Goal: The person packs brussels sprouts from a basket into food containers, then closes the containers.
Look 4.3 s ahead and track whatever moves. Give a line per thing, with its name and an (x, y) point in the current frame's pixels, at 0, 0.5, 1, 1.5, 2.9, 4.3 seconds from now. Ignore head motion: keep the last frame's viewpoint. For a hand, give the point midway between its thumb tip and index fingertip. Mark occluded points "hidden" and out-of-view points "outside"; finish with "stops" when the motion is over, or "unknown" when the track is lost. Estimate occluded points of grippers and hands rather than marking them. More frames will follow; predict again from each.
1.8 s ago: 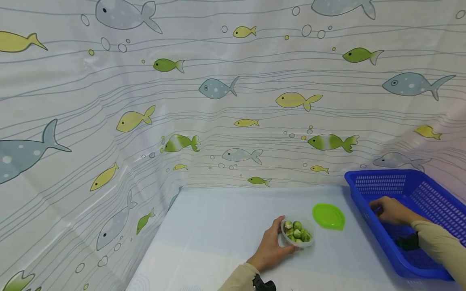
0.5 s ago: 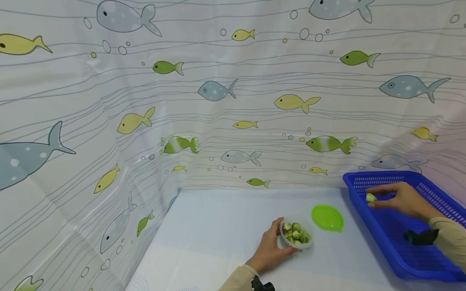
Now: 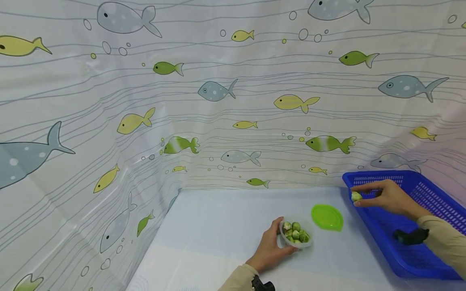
pale green brussels sprout: (356, 196) (337, 205) (314, 218) (301, 228) (291, 235) (288, 232)
right hand: (352, 198) (332, 207) (308, 220) (296, 229) (286, 237) (286, 235)

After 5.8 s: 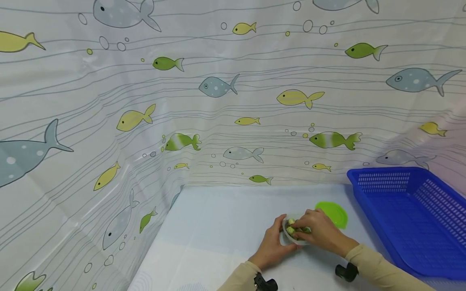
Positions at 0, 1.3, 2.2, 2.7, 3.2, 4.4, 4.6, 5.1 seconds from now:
green plastic lid: (331, 214) (331, 214) (331, 214) (330, 214) (330, 213) (322, 215) (323, 213) (325, 207)
right hand: (289, 233) (323, 219) (322, 213) (329, 212) (327, 212) (318, 214) (320, 212) (320, 206)

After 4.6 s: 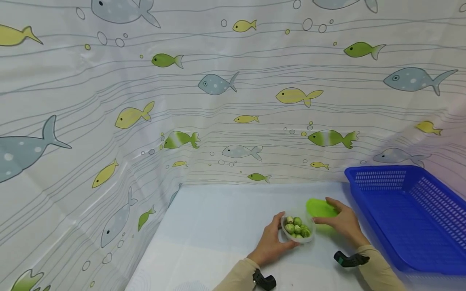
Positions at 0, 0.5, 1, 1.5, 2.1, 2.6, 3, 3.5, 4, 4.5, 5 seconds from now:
green plastic lid: (321, 210) (323, 204) (303, 211) (299, 220) (299, 223) stops
right hand: (318, 210) (318, 204) (297, 211) (294, 221) (297, 217) (308, 213) (305, 219) (305, 219) stops

